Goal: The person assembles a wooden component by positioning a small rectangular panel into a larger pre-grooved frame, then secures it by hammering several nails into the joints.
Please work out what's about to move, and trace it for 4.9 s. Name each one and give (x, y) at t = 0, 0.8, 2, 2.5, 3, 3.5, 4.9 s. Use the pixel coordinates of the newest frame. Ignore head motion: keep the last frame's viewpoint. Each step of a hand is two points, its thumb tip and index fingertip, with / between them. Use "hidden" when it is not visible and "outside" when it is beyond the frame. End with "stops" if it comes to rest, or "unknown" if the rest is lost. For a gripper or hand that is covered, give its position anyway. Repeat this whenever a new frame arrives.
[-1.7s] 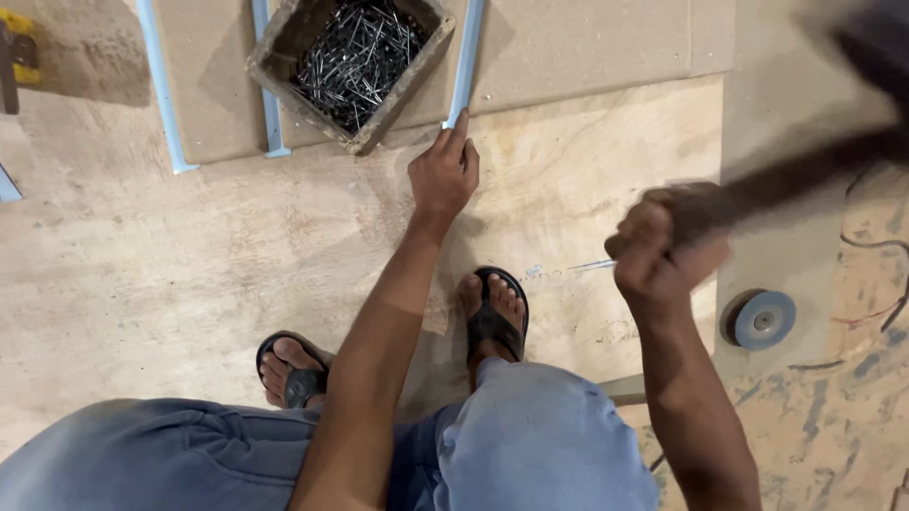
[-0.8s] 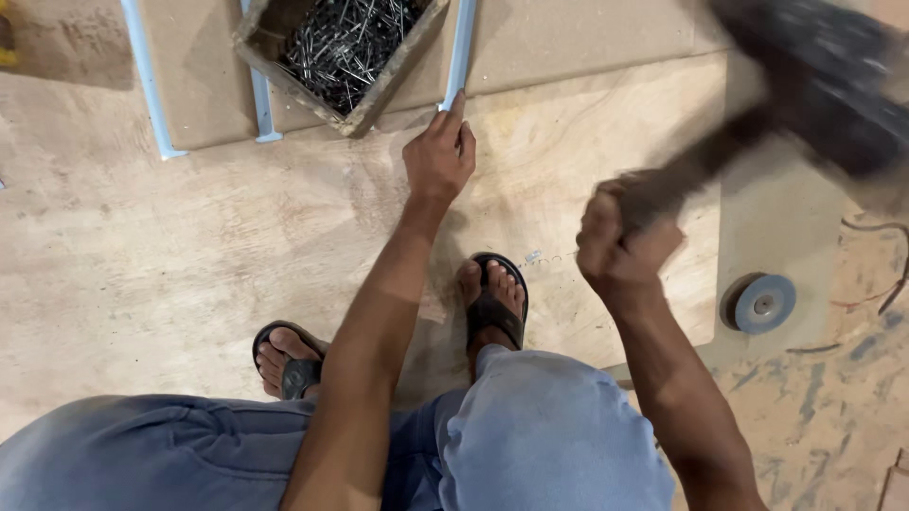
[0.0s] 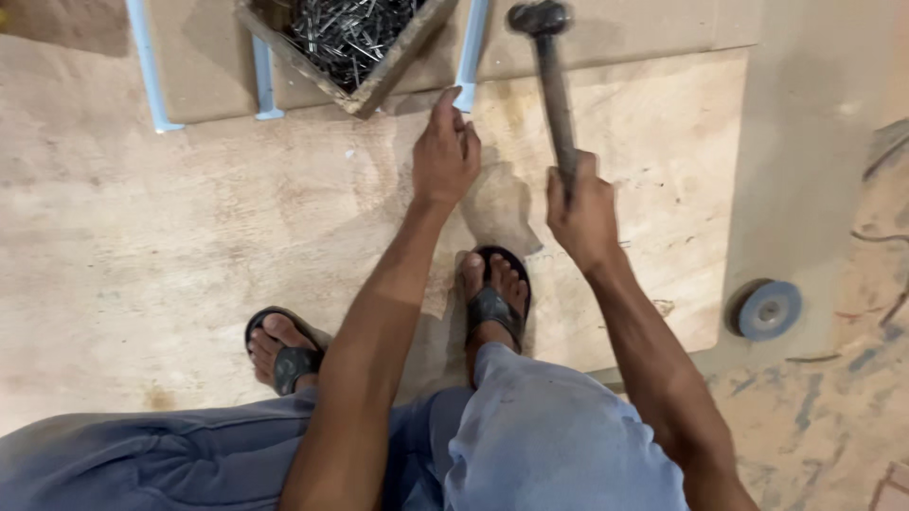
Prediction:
ball-peen hammer: (554, 92) (702, 184) (569, 99) (567, 93) (703, 140) (791, 37) outside
left hand: (471, 121)/(458, 81) (469, 122)/(454, 85) (498, 109)/(470, 54) (491, 112)/(469, 57) (501, 102)/(487, 48) (327, 32)/(332, 8) outside
right hand: (555, 171)/(572, 159) (582, 187)/(590, 178) (567, 168)/(590, 116) (569, 162)/(592, 109) (647, 199)/(670, 176) (727, 111)/(754, 87) outside

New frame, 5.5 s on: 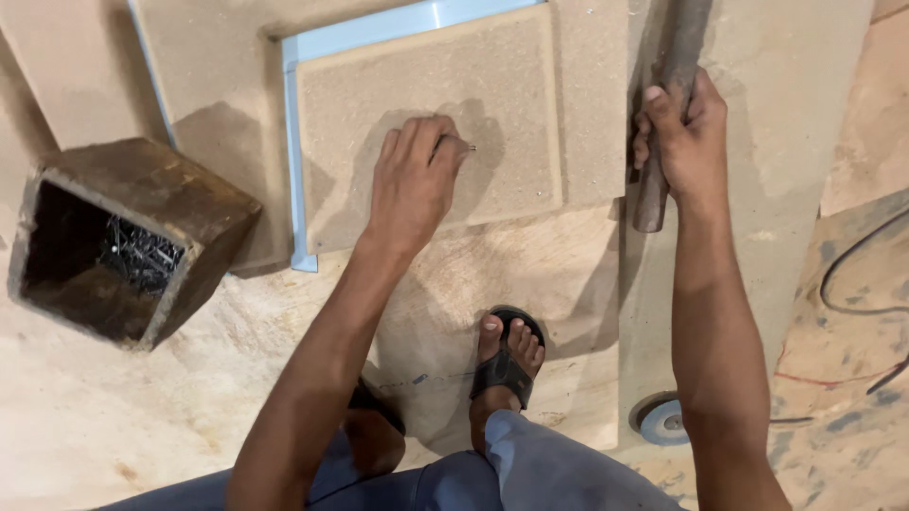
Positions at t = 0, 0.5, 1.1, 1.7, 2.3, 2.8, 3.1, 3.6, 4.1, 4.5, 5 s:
ball-peen hammer: (677, 71) (686, 47) (688, 40) (716, 120) (642, 124) (600, 106) (683, 107) (654, 138) (590, 107) (638, 107) (799, 75)
small steel nail: (467, 148) outside outside (530, 47) (531, 51) (518, 55) (510, 57) (514, 56) (512, 53) (511, 51) (509, 34)
left hand: (467, 158)/(463, 146) (521, 59)/(521, 42) (514, 49)/(515, 28) (527, 53)/(525, 37) (524, 46)/(521, 33) (523, 51)/(521, 35) (518, 46)/(515, 31) (517, 43)/(515, 30) (516, 44)/(514, 35) (513, 44)/(511, 35) (495, 82)/(494, 40)
right hand: (650, 86)/(653, 84) (648, 98)/(653, 93) (649, 86)/(654, 82) (660, 186)/(690, 158) (627, 213)/(658, 177) (625, 191)/(651, 173) (637, 203)/(673, 184) (628, 200)/(665, 184) (605, 189)/(634, 184) (621, 195)/(657, 178) (668, 183)/(703, 169)

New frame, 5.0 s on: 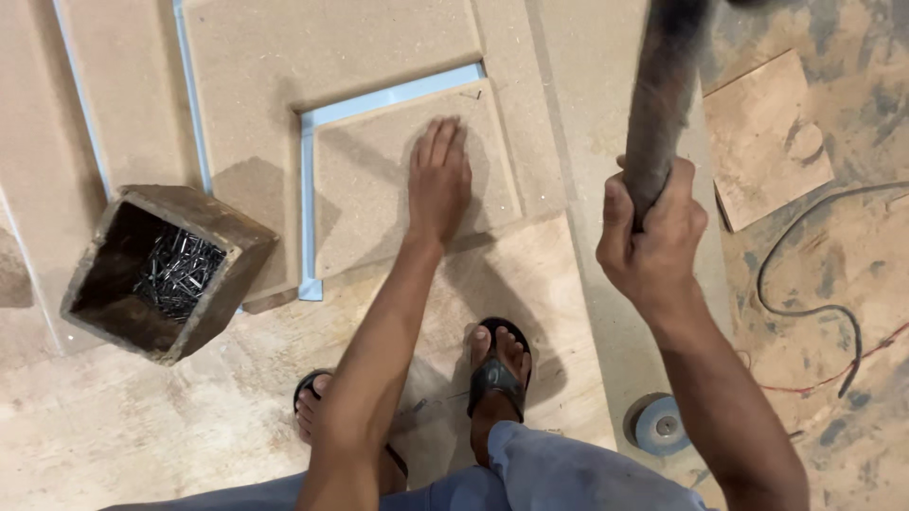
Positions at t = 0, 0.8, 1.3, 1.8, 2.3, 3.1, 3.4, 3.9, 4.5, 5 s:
ball-peen hammer: (663, 92) (580, 62) (677, 77) (776, 146) (755, 162) (761, 127) (545, 110) (575, 120) (638, 152) (594, 149)
left hand: (466, 149)/(462, 120) (465, 166)/(464, 127) (467, 165)/(467, 126) (470, 165)/(469, 129) (472, 167)/(470, 129) (475, 166)/(472, 124) (474, 163)/(471, 122) (473, 170)/(470, 130) (470, 169)/(470, 129) (467, 164)/(468, 127)
right hand: (603, 177)/(625, 165) (586, 156)/(609, 143) (612, 164)/(632, 150) (620, 182)/(634, 177) (598, 180)/(607, 178) (617, 178)/(631, 159) (558, 183)/(573, 177) (573, 199)/(590, 195) (577, 197)/(588, 195) (567, 198)/(583, 189)

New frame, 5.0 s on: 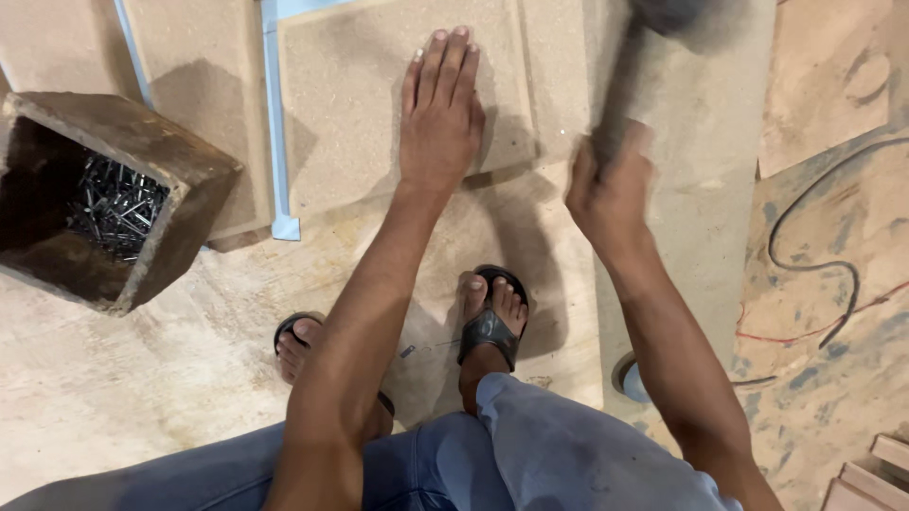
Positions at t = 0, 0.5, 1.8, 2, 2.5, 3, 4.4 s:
ball-peen hammer: (622, 82) (535, 56) (509, 40) (507, 40) (502, 36) (502, 31) (416, 28)
small steel nail: hidden hidden hidden (337, 142) (329, 36) (336, 65) (315, 20)
left hand: (467, 95)/(470, 47) (238, 100)/(207, 86) (128, 211)/(126, 189) (327, 129)/(319, 107) (321, 28)/(311, 20) (333, 72)/(325, 65) (328, 30)/(315, 23)
right hand: (583, 141)/(603, 131) (522, 105)/(535, 104) (490, 59)/(497, 78) (487, 61)/(496, 78) (483, 66)/(493, 79) (484, 64)/(490, 79) (480, 116)/(505, 93)

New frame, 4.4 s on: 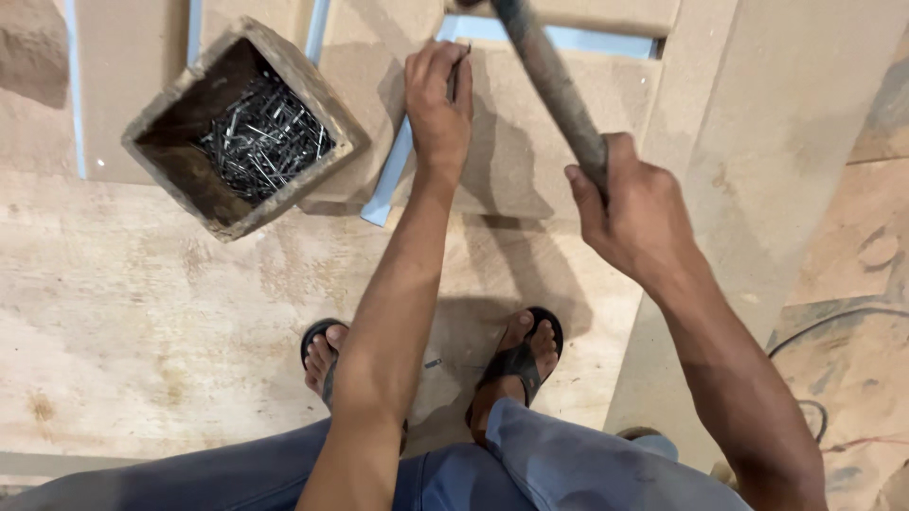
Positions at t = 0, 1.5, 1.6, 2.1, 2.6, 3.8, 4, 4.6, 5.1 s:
ball-peen hammer: (554, 88) (539, 98) (550, 74) (567, 70) (566, 71) (536, 110) (616, 55) (829, 196) (741, 144)
left hand: (465, 60)/(459, 51) (467, 71)/(463, 59) (467, 68)/(463, 56) (463, 73)/(461, 61) (461, 152)/(464, 127) stops
right hand: (576, 173)/(603, 164) (565, 171)/(592, 166) (579, 174)/(604, 169) (581, 171)/(609, 161) (580, 170)/(608, 159) (552, 170)/(568, 155) (584, 166)/(602, 160) (616, 187)/(620, 192) (572, 177)/(583, 184)

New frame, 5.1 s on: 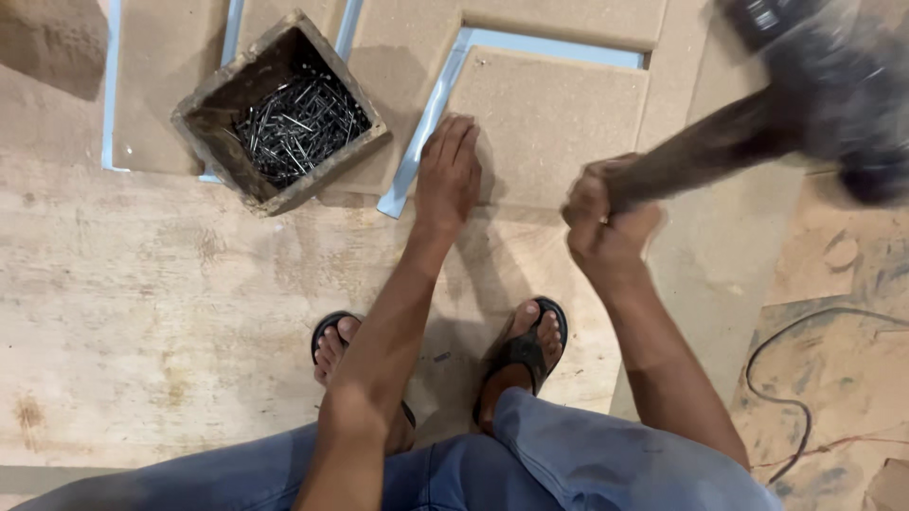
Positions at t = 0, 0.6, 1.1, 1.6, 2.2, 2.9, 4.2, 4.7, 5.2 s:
ball-peen hammer: (724, 142) (533, 102) (518, 99) (555, 87) (642, 111) (528, 101) (509, 122) (654, 163) (688, 159)
left hand: (467, 151)/(472, 127) (469, 153)/(473, 127) (466, 154)/(472, 125) (467, 151)/(471, 125) (467, 154)/(471, 122) (466, 152)/(470, 123) (460, 149)/(467, 124) (490, 143)/(477, 91) (537, 139)/(546, 89)
right hand: (573, 173)/(583, 180) (543, 170)/(564, 159) (541, 171)/(559, 164) (555, 164)/(574, 159) (565, 172)/(582, 162) (529, 170)/(548, 164) (527, 205)/(552, 160) (616, 219)/(620, 209) (693, 169)/(660, 196)

